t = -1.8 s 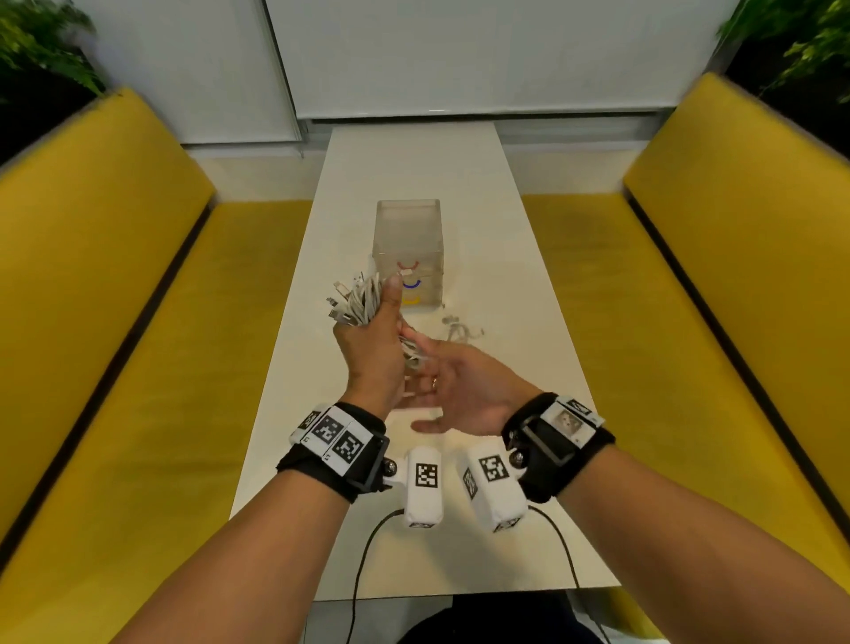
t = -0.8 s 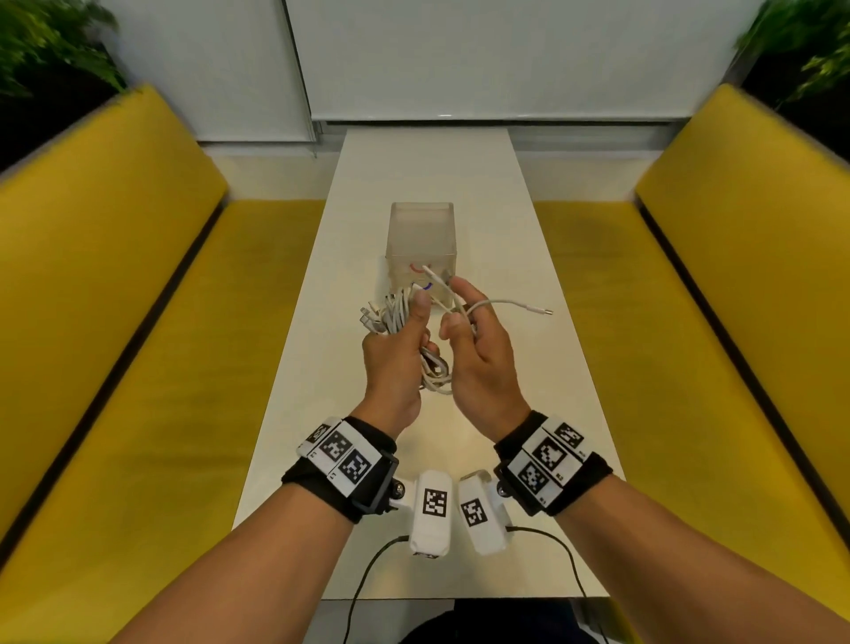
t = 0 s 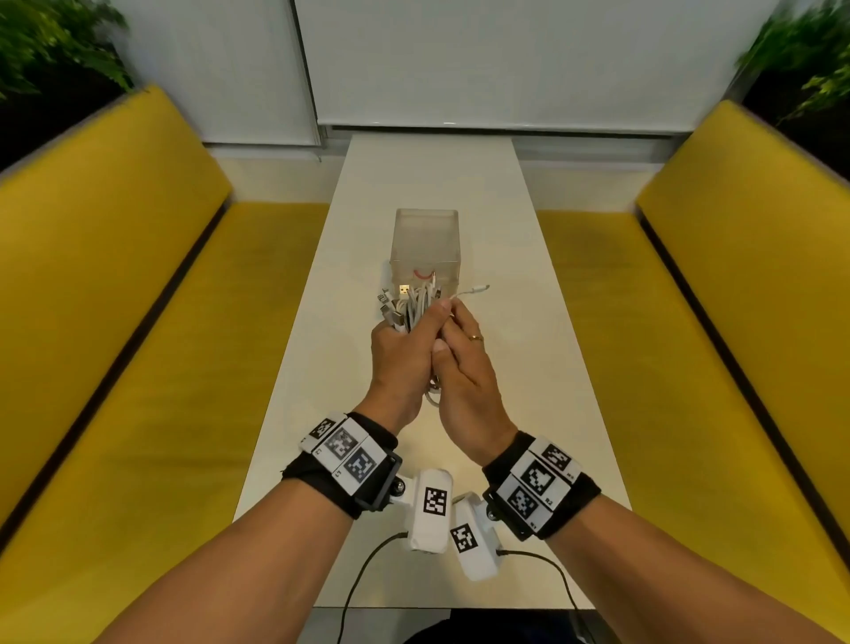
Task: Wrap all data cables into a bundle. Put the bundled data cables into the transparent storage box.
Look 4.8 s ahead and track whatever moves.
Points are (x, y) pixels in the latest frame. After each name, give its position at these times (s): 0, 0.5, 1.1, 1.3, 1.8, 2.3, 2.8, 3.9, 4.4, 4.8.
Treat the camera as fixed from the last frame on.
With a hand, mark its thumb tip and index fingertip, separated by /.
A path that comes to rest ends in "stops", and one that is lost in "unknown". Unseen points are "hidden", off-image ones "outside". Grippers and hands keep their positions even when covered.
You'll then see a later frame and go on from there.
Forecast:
bundle of white data cables: (417, 324) (423, 329) (424, 321) (406, 318) (408, 320) (393, 332) (404, 327) (383, 277) (353, 277) (350, 277)
left hand: (443, 303)/(448, 313) (444, 303)/(446, 302) (445, 307)/(447, 307) (422, 299)/(423, 318) (434, 305)/(434, 319) (416, 312)/(416, 333) (429, 308)/(427, 318) (409, 263)/(407, 280) (375, 264)/(370, 281) (372, 262)/(367, 283)
right hand: (435, 340)/(416, 298) (437, 365)/(446, 280) (443, 313)/(443, 278) (450, 337)/(447, 345) (428, 375)/(432, 377) (421, 376)/(424, 358) (435, 367)/(425, 372) (432, 291)/(424, 270) (425, 290)/(425, 287) (423, 285)/(420, 286)

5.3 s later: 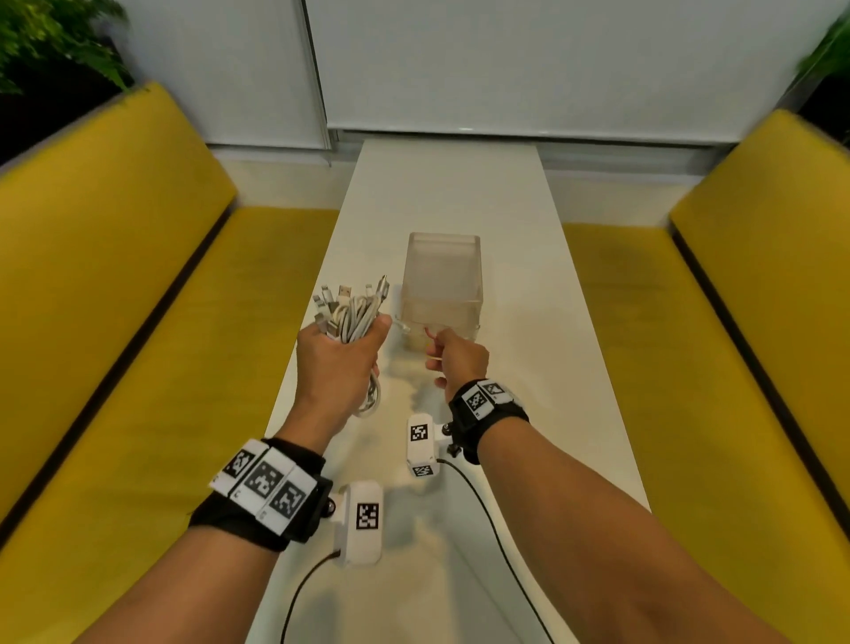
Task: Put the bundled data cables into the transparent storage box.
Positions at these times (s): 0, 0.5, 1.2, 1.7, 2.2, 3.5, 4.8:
bundle of white data cables: (355, 328) (380, 330) (438, 289) (465, 327) (457, 322) (452, 329) (447, 331)
transparent storage box drawer with red handle: (442, 288) (444, 344) (456, 352) (453, 346) (460, 341) (449, 345) (445, 345)
left hand: (383, 312)/(373, 334) (414, 317)/(402, 329) (467, 279)/(456, 277) (501, 335)/(452, 314) (472, 312)/(444, 323) (463, 330)/(435, 303) (462, 343)/(462, 321)
right hand: (432, 334)/(431, 341) (448, 391)/(442, 403) (453, 405)/(441, 415) (453, 406)/(445, 411) (460, 399)/(450, 405) (444, 405)/(434, 407) (440, 403)/(431, 407)

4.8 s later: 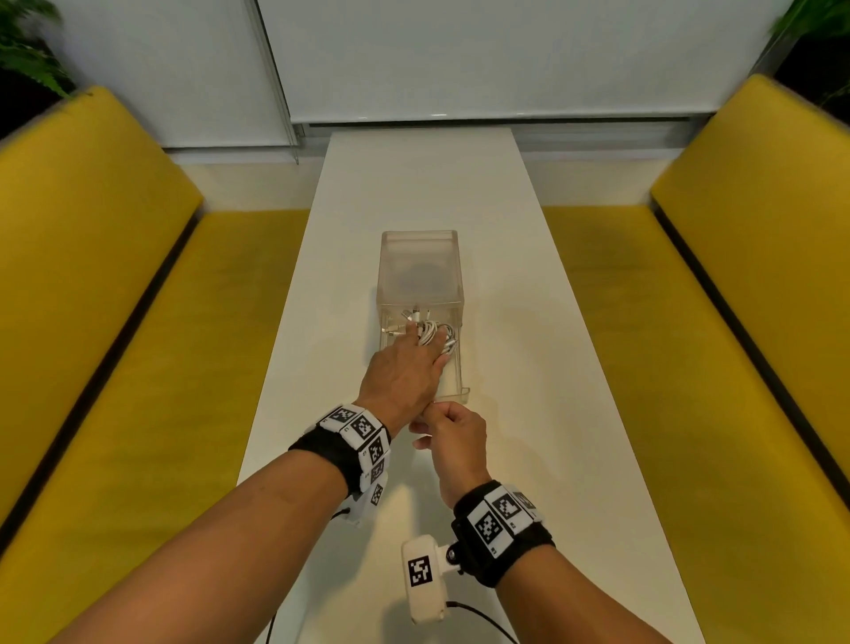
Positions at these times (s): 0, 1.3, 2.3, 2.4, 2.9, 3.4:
bundle of white data cables: (428, 337) (434, 323) stops
transparent storage box drawer with red handle: (424, 359) (427, 335) (428, 332) (429, 333) (425, 331) (428, 319)
left hand: (445, 349)/(443, 324) (427, 329)/(427, 331) (435, 324)/(426, 336) (436, 324)/(429, 339) (437, 316)/(425, 336) (424, 315)/(424, 325)
right hand: (426, 415)/(416, 421) (429, 386)/(422, 388) (432, 375)/(425, 377) (429, 379)/(424, 379) (427, 379)/(419, 386) (425, 359)/(422, 359)

